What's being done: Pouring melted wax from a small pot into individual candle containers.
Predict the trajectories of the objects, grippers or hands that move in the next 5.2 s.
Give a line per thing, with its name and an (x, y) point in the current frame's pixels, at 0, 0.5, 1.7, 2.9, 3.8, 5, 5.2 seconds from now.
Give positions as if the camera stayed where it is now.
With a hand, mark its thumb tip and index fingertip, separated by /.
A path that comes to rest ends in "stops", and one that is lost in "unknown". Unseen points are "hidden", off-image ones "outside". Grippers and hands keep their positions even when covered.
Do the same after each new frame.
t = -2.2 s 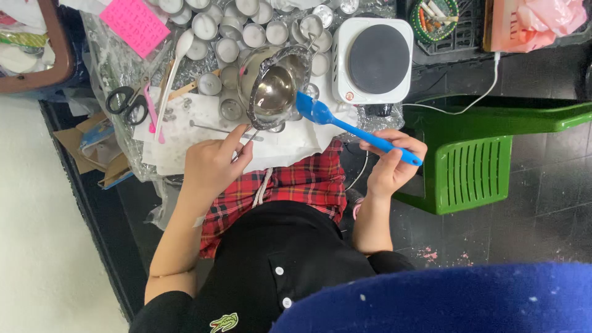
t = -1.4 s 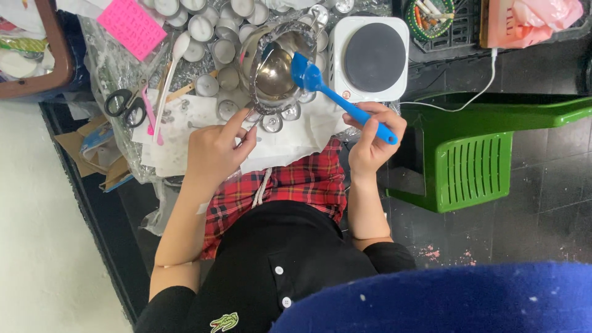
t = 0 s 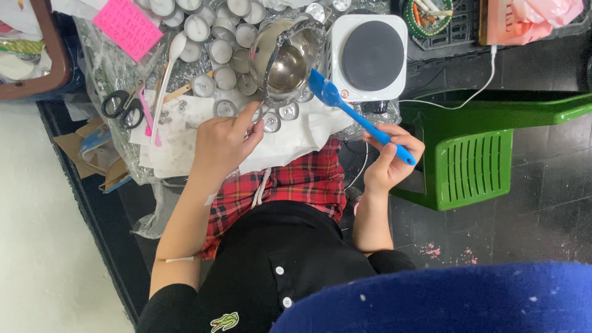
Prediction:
small steel melting pot: (286, 58) (289, 59) (275, 54) (271, 88) (274, 87) (230, 70) (212, 68)
blue silicone spatula: (357, 117) (331, 99) (345, 94) (326, 114) (339, 114) (318, 86) (303, 84)
left hand: (259, 121)/(256, 104) (260, 123)/(256, 106) (254, 121)/(248, 100) (241, 145)/(238, 129) (242, 144)/(242, 128) (219, 141)/(211, 122) (207, 142)/(197, 124)
right hand: (391, 144)/(399, 137) (365, 119)/(370, 113) (396, 117)/(391, 114) (371, 124)/(368, 122) (389, 127)/(384, 124) (377, 96)/(370, 93) (362, 90)/(355, 87)

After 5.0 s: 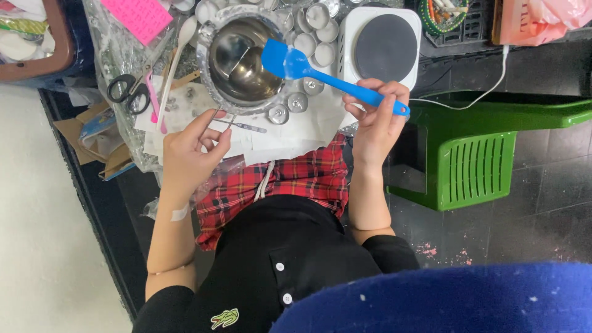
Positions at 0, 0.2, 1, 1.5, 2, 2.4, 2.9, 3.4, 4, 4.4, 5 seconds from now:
small steel melting pot: (243, 60) (224, 58) (242, 55) (247, 53) (248, 54) (249, 55) (248, 56) (247, 53) stops
blue silicone spatula: (331, 81) (317, 78) (298, 83) (325, 93) (328, 110) (313, 86) (312, 86) (329, 104) (324, 90) (305, 84) (329, 95)
left hand: (228, 133)/(221, 113) (216, 133)/(206, 114) (229, 125)/(222, 108) (232, 122)/(226, 104) (232, 122)/(227, 105) (232, 122)/(226, 105) (231, 123)/(225, 106) (229, 120)/(225, 103) (231, 121)/(226, 105) (233, 121)/(227, 104) (231, 118)/(223, 101)
right hand: (392, 94)/(384, 90) (377, 87)/(370, 84) (341, 86)/(337, 83) (369, 109)/(368, 105) (363, 138)/(369, 130) (347, 104)/(350, 98) (363, 101)/(357, 97) (367, 131)/(370, 123) (365, 112)/(366, 105) (353, 95)/(348, 92) (374, 120)/(374, 115)

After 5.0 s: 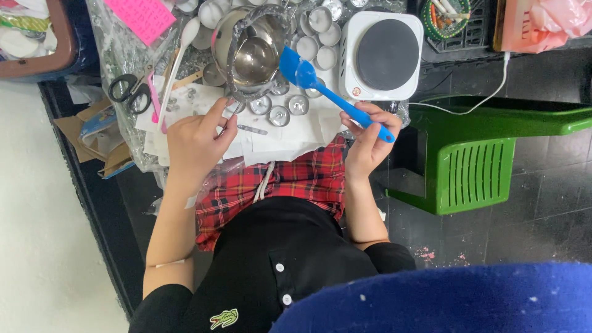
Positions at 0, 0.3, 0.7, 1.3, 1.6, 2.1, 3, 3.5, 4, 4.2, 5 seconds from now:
small steel melting pot: (251, 51) (251, 52) (251, 51) (224, 50) (215, 49) (230, 50) (225, 48) (224, 48) (223, 47) stops
blue silicone spatula: (332, 96) (332, 99) (332, 98) (314, 78) (298, 79) (285, 79) (311, 98) (292, 83) (296, 77) (307, 85) (313, 94)
left hand: (233, 118)/(226, 100) (233, 118)/(227, 101) (233, 118)/(226, 100) (209, 122)/(201, 104) (208, 121)/(199, 105) (222, 121)/(214, 105) (216, 120)/(208, 102) stops
right hand: (376, 122)/(376, 116) (373, 129)/(373, 120) (374, 123)/(374, 116) (371, 92)/(366, 87) (341, 95)/(341, 90) (335, 92)/(328, 87) (349, 124)/(348, 115) (329, 100)/(327, 94) (350, 94)/(343, 88) (359, 106)/(354, 97) (361, 120)/(358, 110)

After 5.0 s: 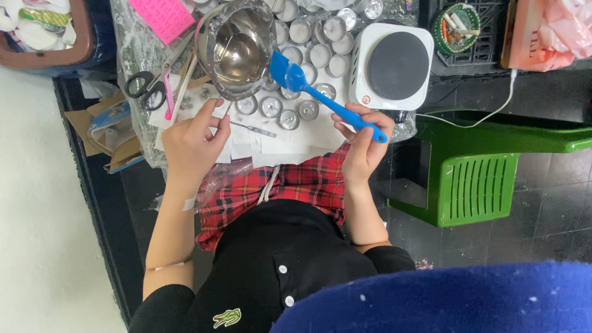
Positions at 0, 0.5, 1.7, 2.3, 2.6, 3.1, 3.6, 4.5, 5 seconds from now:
small steel melting pot: (236, 48) (239, 50) (238, 49) (238, 70) (244, 81) (247, 81) (247, 80) (249, 83) (244, 80)
blue silicone spatula: (324, 99) (295, 82) (323, 96) (307, 103) (299, 108) (326, 116) (325, 129) (299, 107) (326, 124)
left hand: (225, 118)/(220, 102) (228, 120)/(223, 103) (226, 118)/(221, 102) (222, 137)/(216, 123) (228, 144)/(222, 129) (229, 143)/(225, 128) (229, 142)/(223, 128) (231, 143)/(225, 129) (225, 142)/(221, 128)
right hand: (369, 126)/(366, 117) (341, 93)/(338, 87) (371, 119)/(369, 113) (348, 122)/(349, 116) (348, 118)/(343, 114) (377, 135)/(373, 128) (367, 155)/(369, 144) (349, 119)/(343, 116) (373, 143)/(371, 135)

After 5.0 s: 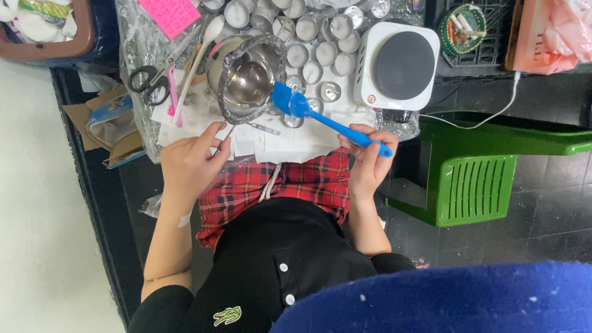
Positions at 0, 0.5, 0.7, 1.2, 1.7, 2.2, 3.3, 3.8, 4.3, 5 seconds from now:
small steel melting pot: (246, 77) (248, 76) (248, 77) (250, 80) (253, 79) (254, 82) (274, 90) (280, 93) (280, 93) (275, 91)
blue silicone spatula: (328, 122) (330, 126) (331, 115) (299, 104) (325, 115) (327, 125) (316, 113) (347, 135) (347, 128) (329, 120)
left hand: (226, 139)/(223, 125) (227, 138)/(223, 125) (227, 138)/(223, 125) (229, 140)/(226, 126) (229, 139)/(225, 126) (229, 140)/(225, 128) (244, 147)/(243, 133) stops
right hand: (375, 142)/(373, 135) (372, 150)/(373, 142) (382, 134)/(378, 127) (347, 112)/(342, 109) (373, 133)/(370, 126) (371, 152)/(371, 141) (363, 126)/(361, 122) (394, 157)/(394, 151) (390, 157)/(392, 147) (384, 136)/(376, 131)

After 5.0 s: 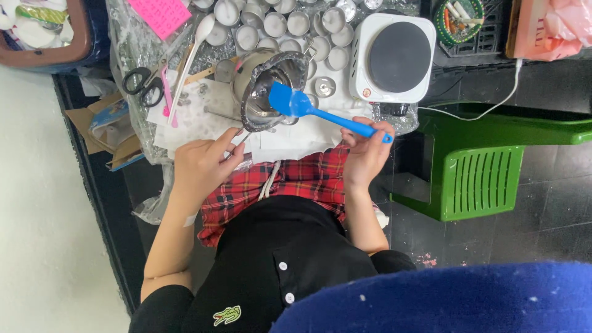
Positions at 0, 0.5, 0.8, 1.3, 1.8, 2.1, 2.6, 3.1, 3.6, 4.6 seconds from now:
small steel melting pot: (270, 88) (269, 85) (266, 85) (271, 89) (268, 87) (269, 87) (247, 75) (214, 67) (207, 73) (208, 74)
blue silicone spatula: (327, 117) (344, 139) (342, 137) (319, 113) (341, 131) (339, 141) (331, 98) (274, 81) (283, 89) (269, 89)
left hand: (240, 146)/(237, 131) (241, 144)/(238, 129) (239, 144)/(236, 129) (239, 146)/(237, 131) (238, 144)/(236, 131) (239, 146)/(235, 132) (229, 140)/(222, 125) (206, 134)/(196, 120) (199, 139)/(190, 126) (200, 140)/(191, 127)
right hand: (383, 131)/(375, 125) (389, 169)/(391, 156) (386, 167)/(389, 154) (368, 124)/(365, 118) (393, 150)/(390, 142) (382, 171)/(385, 158) (388, 119)/(383, 111) (318, 88)/(315, 81) (337, 99)/(331, 94) (317, 93)/(312, 89)

